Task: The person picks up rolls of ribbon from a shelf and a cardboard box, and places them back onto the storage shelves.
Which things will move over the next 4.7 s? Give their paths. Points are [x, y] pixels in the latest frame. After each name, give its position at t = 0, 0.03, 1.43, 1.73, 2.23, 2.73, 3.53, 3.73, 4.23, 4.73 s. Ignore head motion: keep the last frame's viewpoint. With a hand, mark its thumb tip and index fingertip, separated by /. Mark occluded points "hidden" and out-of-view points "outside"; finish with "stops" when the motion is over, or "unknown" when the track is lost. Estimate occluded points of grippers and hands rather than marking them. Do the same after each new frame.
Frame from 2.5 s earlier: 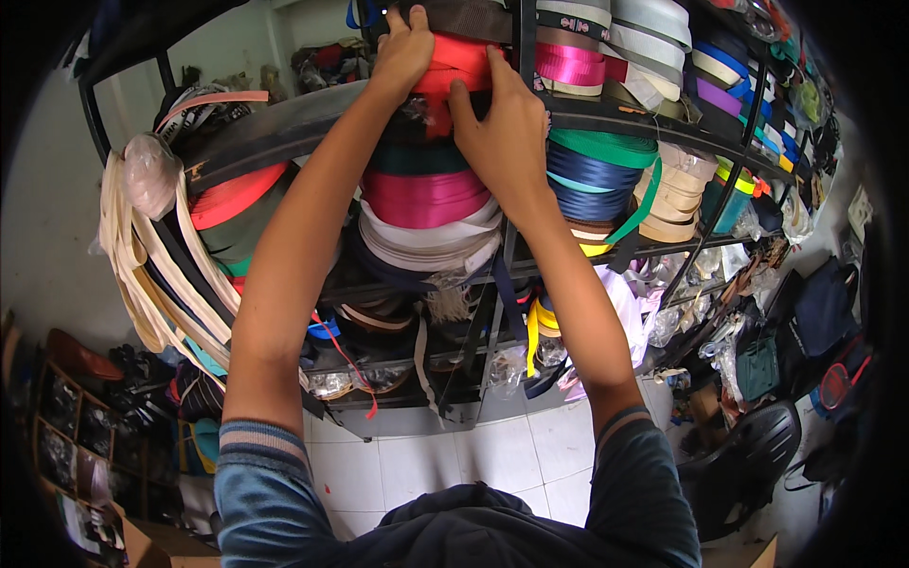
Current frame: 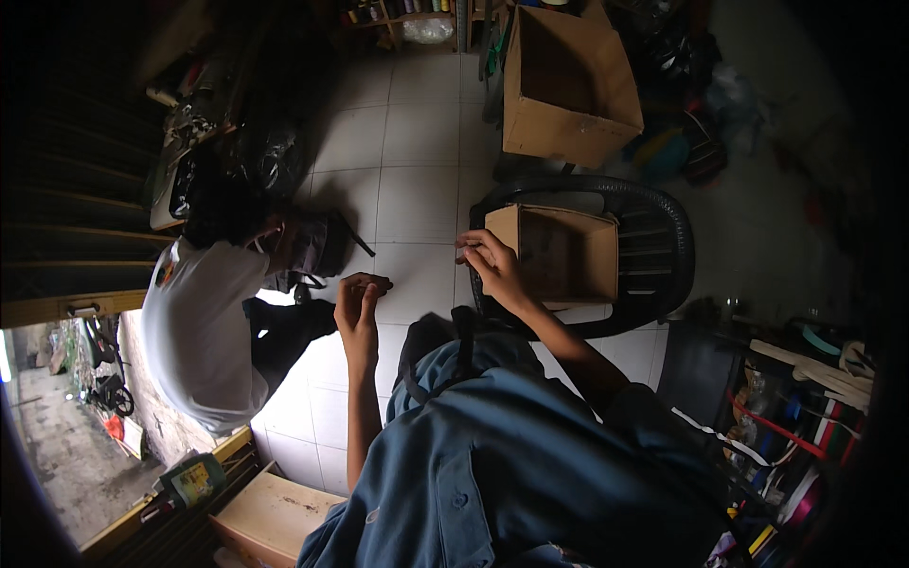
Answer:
large olive green webbing roll: hidden hidden outside outside outside outside outside outside outside [443, 66]
left hand: [371, 286]/[373, 285] [369, 276]/[369, 273] outside outside outside outside [414, 4]/[436, 6] [406, 0]/[428, 8] outside/[500, 22] [433, 92]/[451, 115]
right hand: [466, 250]/[461, 241] [464, 240]/[460, 231] outside outside outside outside [401, 13]/[419, 21] [402, 6]/[421, 16] [435, 18]/[444, 52] [439, 87]/[424, 121]

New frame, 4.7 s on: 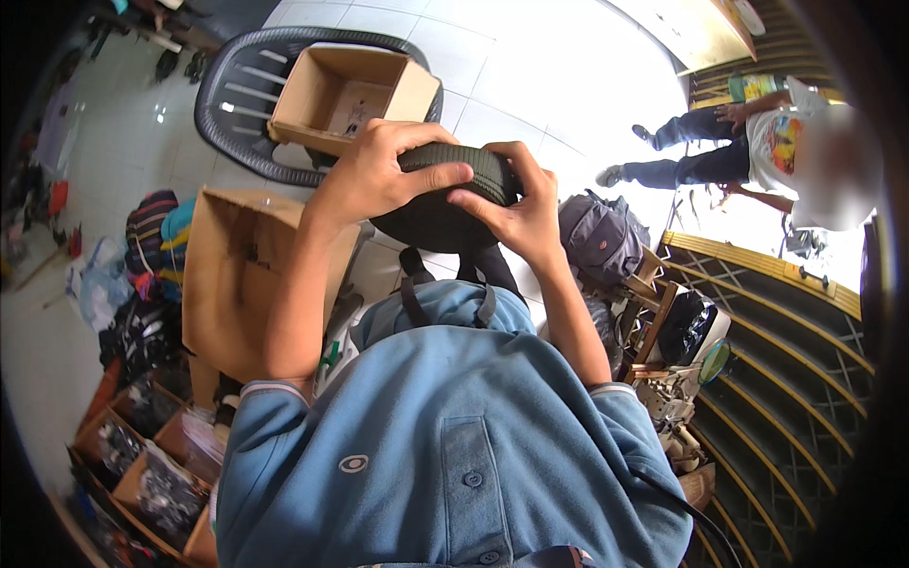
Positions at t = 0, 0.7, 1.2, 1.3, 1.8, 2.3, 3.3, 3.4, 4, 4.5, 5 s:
large olive green webbing roll: [443, 196] outside outside outside hidden hidden hidden hidden hidden hidden hidden
left hand: [467, 176]/[447, 154] outside outside outside unknown
right hand: [448, 197]/[486, 155] outside outside outside outside unknown

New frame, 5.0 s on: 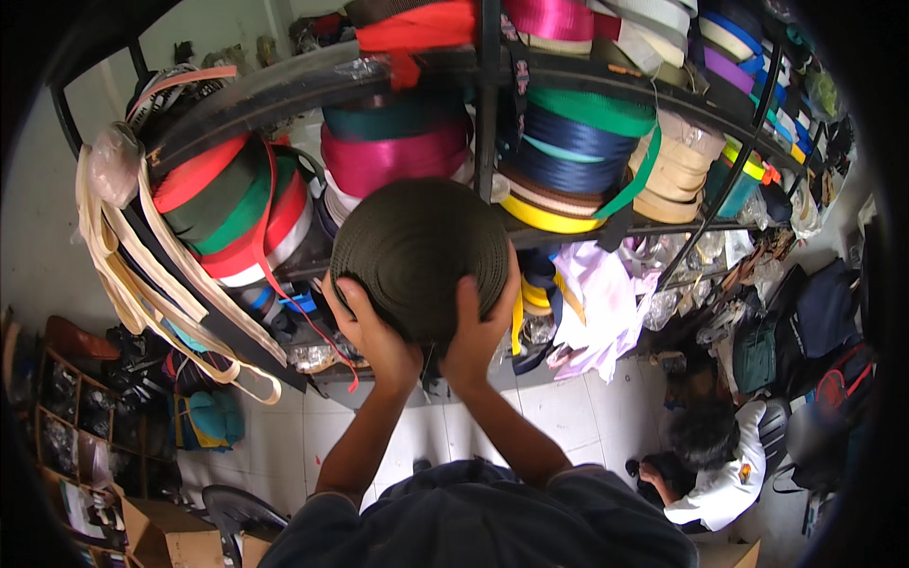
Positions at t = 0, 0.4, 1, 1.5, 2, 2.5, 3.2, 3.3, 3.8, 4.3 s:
large olive green webbing roll: [420, 260] [374, 145] outside outside outside hidden hidden hidden hidden hidden
left hand: [346, 276]/[348, 254] [365, 212]/[331, 139] outside outside outside [314, 500]/[307, 493] outside unknown
right hand: [466, 276]/[502, 240] [436, 91]/[429, 70] outside outside [565, 84]/[540, 62] [414, 387]/[402, 380] outside outside unknown

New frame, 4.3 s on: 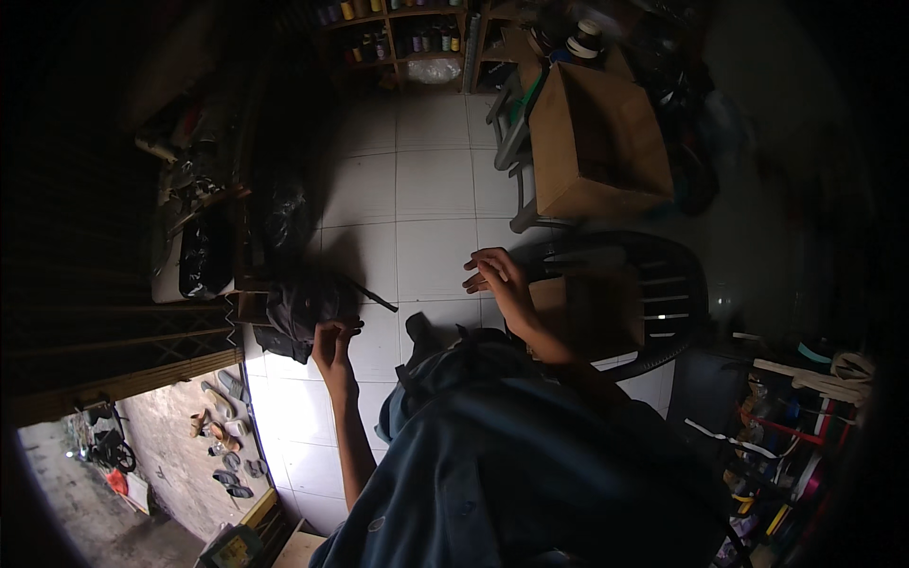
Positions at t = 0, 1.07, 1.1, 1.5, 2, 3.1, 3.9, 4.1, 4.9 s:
olive green webbing roll: hidden [553, 13] [553, 13] [552, 31] outside outside outside outside outside
left hand: [344, 330]/[345, 326] [507, 22]/[505, 30] [513, 19]/[510, 28] [549, 25]/[539, 29] outside/[531, 1] outside outside outside outside
right hand: [480, 262]/[474, 256] [564, 79]/[558, 81] [563, 75]/[557, 79] [553, 45]/[548, 55] [559, 41]/[559, 49] outside outside outside outside/[570, 7]

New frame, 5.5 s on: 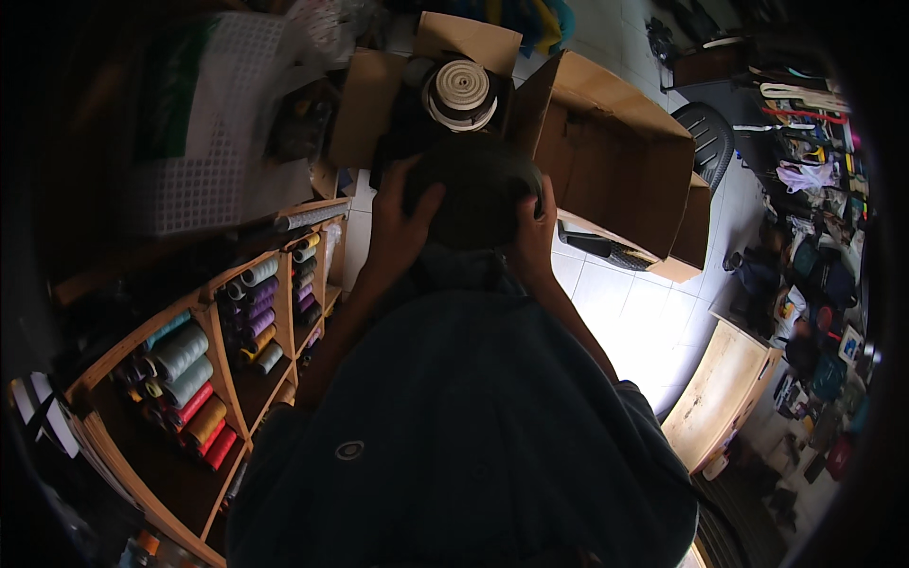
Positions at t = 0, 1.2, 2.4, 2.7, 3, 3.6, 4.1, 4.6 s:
olive green webbing roll: [472, 192] [470, 191] [506, 192] [547, 220] [560, 219] [544, 267] [508, 259] [506, 262]
left hand: [442, 189]/[425, 161] [468, 196]/[462, 146] [496, 216]/[485, 137] [545, 235]/[533, 162] [536, 242]/[486, 198] [523, 259]/[517, 228] [495, 231]/[496, 207] [422, 194]/[446, 147]
right hand: [519, 190]/[517, 174] [491, 204]/[494, 160] [553, 236]/[569, 152] [552, 244]/[552, 178] [584, 243]/[592, 191] [559, 257]/[549, 222] [507, 258]/[503, 222] [522, 234]/[516, 227]

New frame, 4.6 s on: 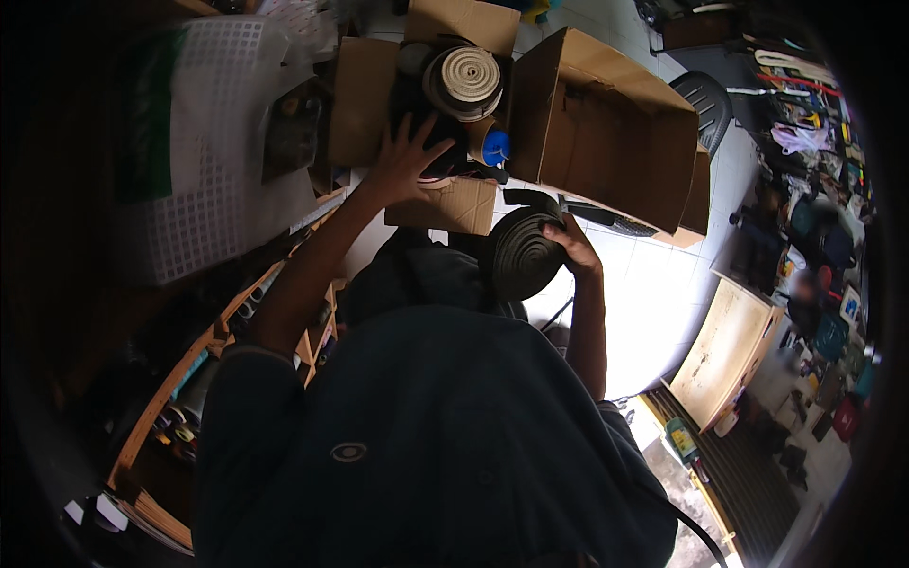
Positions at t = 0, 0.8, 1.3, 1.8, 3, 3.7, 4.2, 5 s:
olive green webbing roll: [525, 253] [541, 271] [548, 353] [552, 399] [537, 375] [538, 341] [551, 324] [545, 273]
black webbing roll: [432, 146] [464, 144] [529, 309] [547, 364] [528, 351] [527, 283] [539, 250] [564, 207]
left hand: [429, 187]/[452, 138] [444, 155]/[441, 122] [547, 303]/[521, 269] [560, 350]/[534, 328] [518, 343]/[516, 323] [520, 282]/[507, 248] [537, 245]/[551, 216] [541, 219]/[533, 185]
right hand: [541, 225]/[532, 215] [568, 255]/[558, 236] [560, 350]/[555, 313] [562, 399]/[562, 365] [552, 365]/[549, 347] [547, 341]/[550, 310] [553, 334]/[556, 273] [585, 270]/[576, 247]

